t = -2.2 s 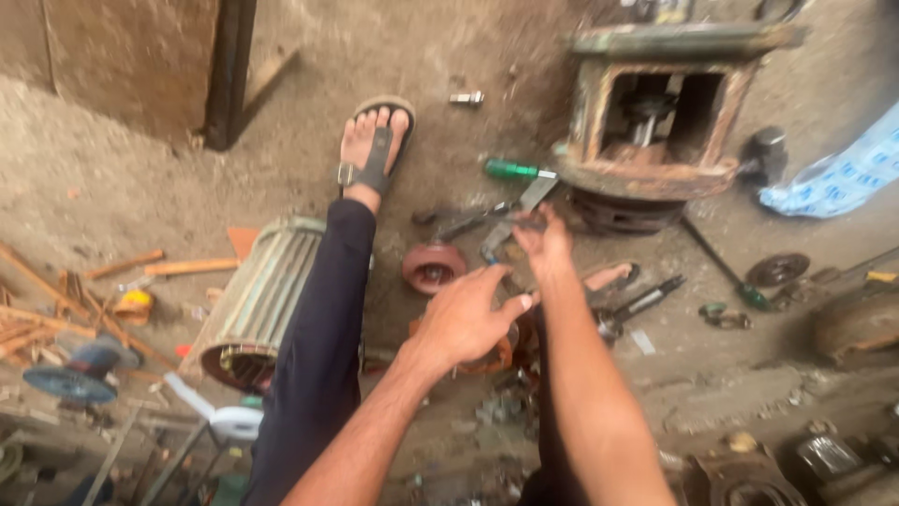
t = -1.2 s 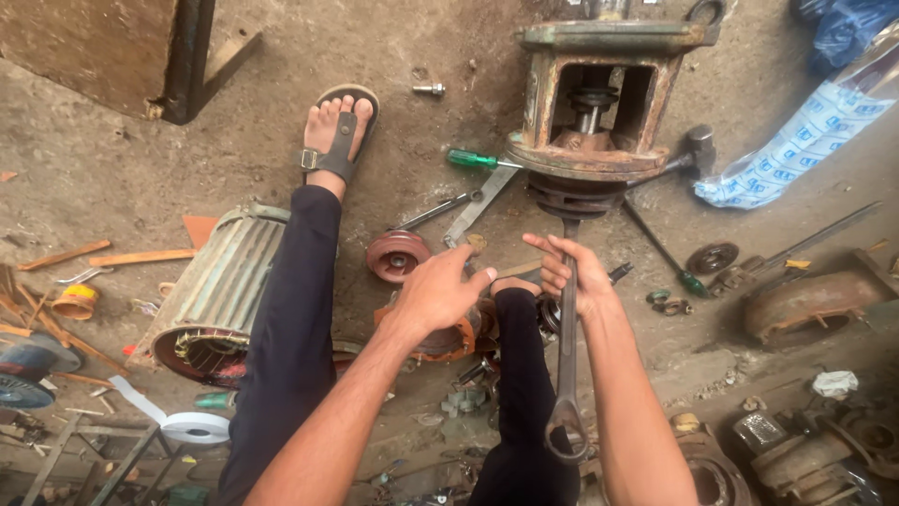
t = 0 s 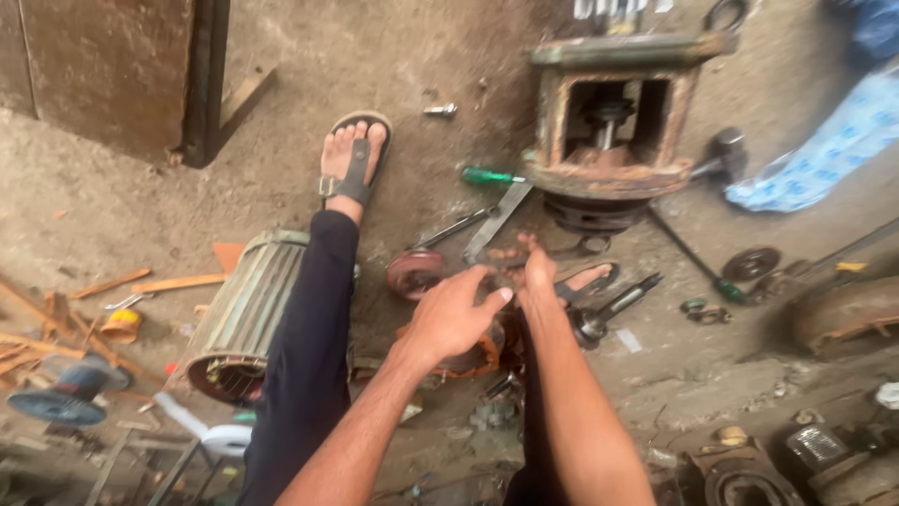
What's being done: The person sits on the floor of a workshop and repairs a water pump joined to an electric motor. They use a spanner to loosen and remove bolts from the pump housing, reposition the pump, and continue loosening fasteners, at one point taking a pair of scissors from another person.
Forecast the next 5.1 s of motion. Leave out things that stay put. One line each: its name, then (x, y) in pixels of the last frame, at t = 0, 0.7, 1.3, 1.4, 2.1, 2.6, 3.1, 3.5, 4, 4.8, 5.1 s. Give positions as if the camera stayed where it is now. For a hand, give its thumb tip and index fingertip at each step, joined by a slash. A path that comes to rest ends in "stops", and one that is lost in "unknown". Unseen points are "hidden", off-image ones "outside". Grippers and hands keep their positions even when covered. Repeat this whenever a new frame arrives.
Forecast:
long dark ring spanner: (503, 264) (551, 295) (718, 246) (708, 224) (696, 210) (698, 209) (697, 207) (698, 206) (701, 207) (698, 213) (694, 206)
pump housing with silver motor rotor: (614, 115) (614, 115) (614, 115) (614, 115) (614, 115) (614, 115) (614, 115) (614, 115) (614, 115) (626, 72) (626, 65)
left hand: (507, 295)/(490, 272) (524, 298)/(509, 276) (538, 292)/(524, 271) (543, 286)/(526, 265) (498, 267)/(486, 246) (517, 269)/(504, 248) (523, 270)/(511, 247) (526, 269)/(514, 248) (537, 250)/(526, 235) (542, 129)/(540, 158) (542, 134)/(558, 148)
right hand: (533, 227)/(518, 228) (566, 259)/(549, 264) (711, 199)/(730, 192) (693, 171)/(716, 166) (647, 176)/(668, 191) (648, 176)/(668, 185) (648, 176)/(671, 191) (647, 176)/(670, 188) (654, 179)/(676, 188) (645, 188)/(663, 188) (641, 189)/(682, 201)

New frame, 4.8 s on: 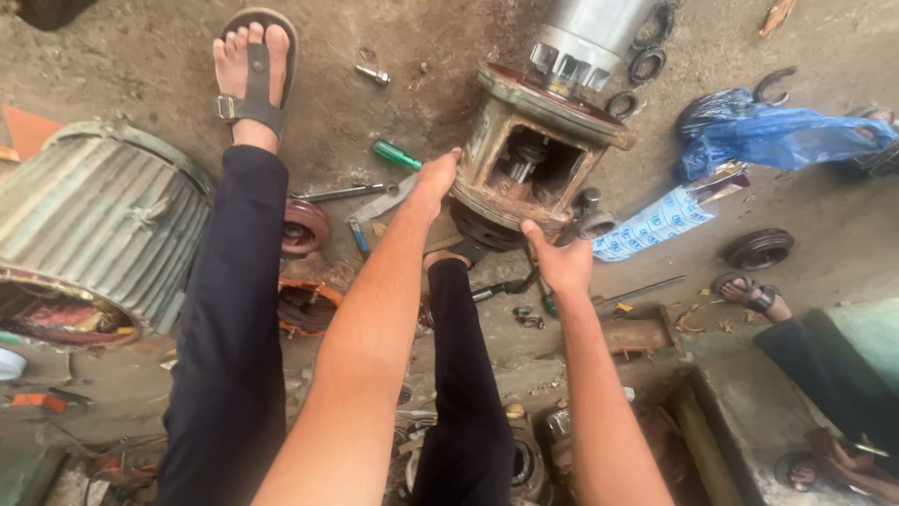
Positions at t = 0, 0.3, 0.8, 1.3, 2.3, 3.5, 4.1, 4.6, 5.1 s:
long dark ring spanner: (555, 257) (554, 251) (546, 257) (517, 235) (604, 285) (559, 276) (562, 276) (589, 288) (569, 277)
pump housing with silver motor rotor: (545, 126) (547, 121) (551, 120) (525, 92) (595, 150) (595, 139) (600, 152) stops
left hand: (462, 138)/(451, 159) (460, 142)/(468, 158) (461, 137)/(472, 154) (432, 111)/(427, 129) (602, 207)/(592, 224) (483, 231)/(474, 209) (536, 223)/(525, 185) (494, 234)/(489, 211) (473, 232)/(447, 229)
right hand: (526, 224)/(537, 227) (522, 224)/(547, 243) (525, 224)/(541, 222) (508, 202)/(523, 198) (600, 254)/(607, 240) (553, 247)/(583, 236) (555, 251)/(585, 238) (573, 262)/(611, 245) (577, 242)/(593, 243)

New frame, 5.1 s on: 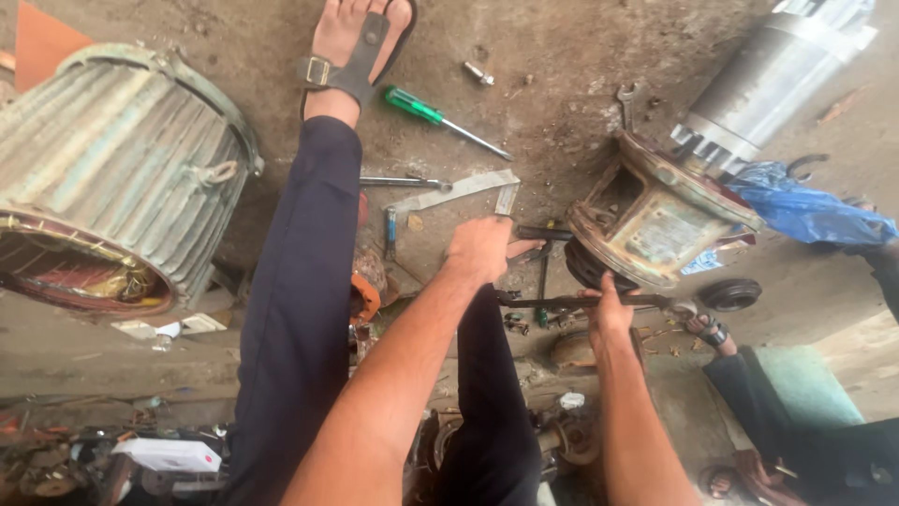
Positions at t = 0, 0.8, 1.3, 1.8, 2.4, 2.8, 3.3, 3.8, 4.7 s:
long dark ring spanner: (590, 301) (506, 331) (504, 273) (483, 245) (637, 374) (578, 326) (526, 284) (489, 292) (491, 304)
pump housing with silver motor rotor: (681, 194) (681, 194) (672, 198) (659, 172) (661, 167) (644, 175) (607, 153) (612, 126) (612, 142)
left hand: (531, 249)/(501, 240) (548, 293)/(580, 260) (591, 287)/(651, 277) (589, 260)/(633, 253) (582, 263)/(628, 246) (574, 266)/(618, 253) (523, 238)/(553, 237) (492, 216)/(533, 216) (504, 225)/(541, 229)
right hand: (606, 270)/(615, 272) (544, 314)/(536, 309) (488, 279)/(481, 267) (472, 259)/(469, 239) (635, 395)/(639, 362) unknown

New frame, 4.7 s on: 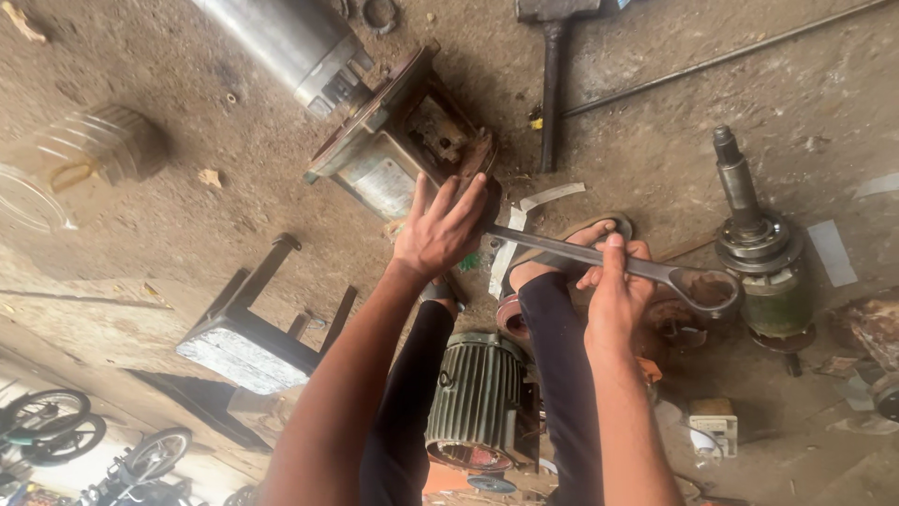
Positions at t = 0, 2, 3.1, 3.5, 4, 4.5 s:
long dark ring spanner: (597, 257) hidden (475, 274) (466, 262) (479, 274) (482, 274)
pump housing with silver motor rotor: (386, 129) (362, 122) (357, 100) (365, 99) (369, 105) (371, 104)
left hand: (475, 238)/(485, 190) (452, 230)/(479, 174) (445, 236)/(468, 187) (453, 229)/(477, 191) (454, 227)/(481, 186) (450, 234)/(477, 149)
right hand: (617, 238)/(604, 254) (560, 193)/(550, 180) (442, 328)/(445, 308) (436, 284)/(433, 280) (451, 285)/(465, 289) (465, 280)/(461, 278)

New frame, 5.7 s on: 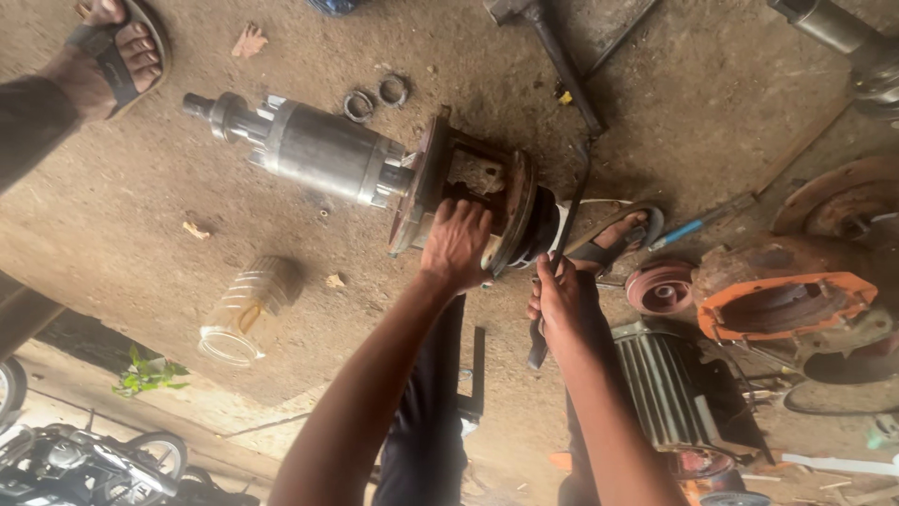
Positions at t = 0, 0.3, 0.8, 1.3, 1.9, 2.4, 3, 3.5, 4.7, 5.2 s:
long dark ring spanner: (562, 246) (558, 246) (556, 246) (554, 250) (554, 247) (555, 249) (554, 248) (552, 246) (526, 189) (504, 86)
pump housing with silver motor rotor: (428, 186) (425, 190) (423, 192) (421, 197) (420, 200) (424, 201) (419, 214) (415, 227) (378, 205) (355, 156)
left hand: (487, 283)/(484, 214) (491, 283)/(486, 212) (486, 290)/(481, 228) (480, 294)/(473, 235) (478, 297)/(472, 238) (483, 289)/(480, 229) (474, 300)/(468, 254) (474, 304)/(465, 269) (438, 256)/(436, 240) (429, 168)/(397, 94)
right hand: (542, 256)/(538, 264) (540, 255)/(536, 268) (535, 256)/(535, 268) (534, 257)/(532, 265) (531, 257)/(528, 264) (534, 255)/(535, 263) (525, 271)/(528, 279) (529, 272)/(531, 281) (490, 236)/(506, 246) (474, 122)/(504, 129)

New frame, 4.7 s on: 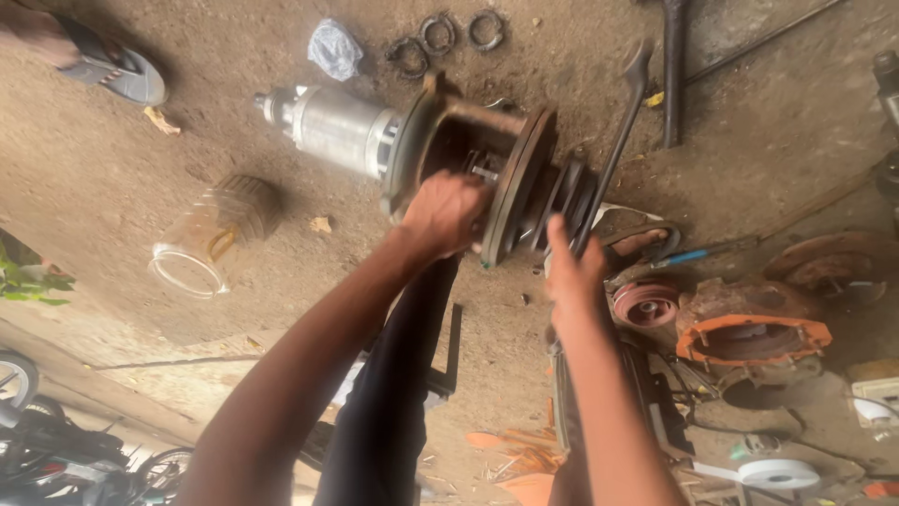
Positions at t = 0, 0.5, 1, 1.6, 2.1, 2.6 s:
long dark ring spanner: (604, 183) (643, 68) (636, 99) (626, 127) (620, 126) (644, 145)
pump housing with silver motor rotor: (428, 155) (432, 92) (435, 101) (426, 108) (425, 114) (440, 125)
left hand: (475, 227)/(477, 209) (510, 131)/(507, 36) (495, 183)/(503, 49) (487, 188)/(486, 60) (494, 179)/(489, 55) (487, 186)/(507, 80)
right hand: (554, 221)/(558, 235) (594, 96)/(615, 114) (587, 123)/(608, 142) (573, 132)/(596, 141) (592, 121)/(596, 124) (619, 136)/(625, 134)

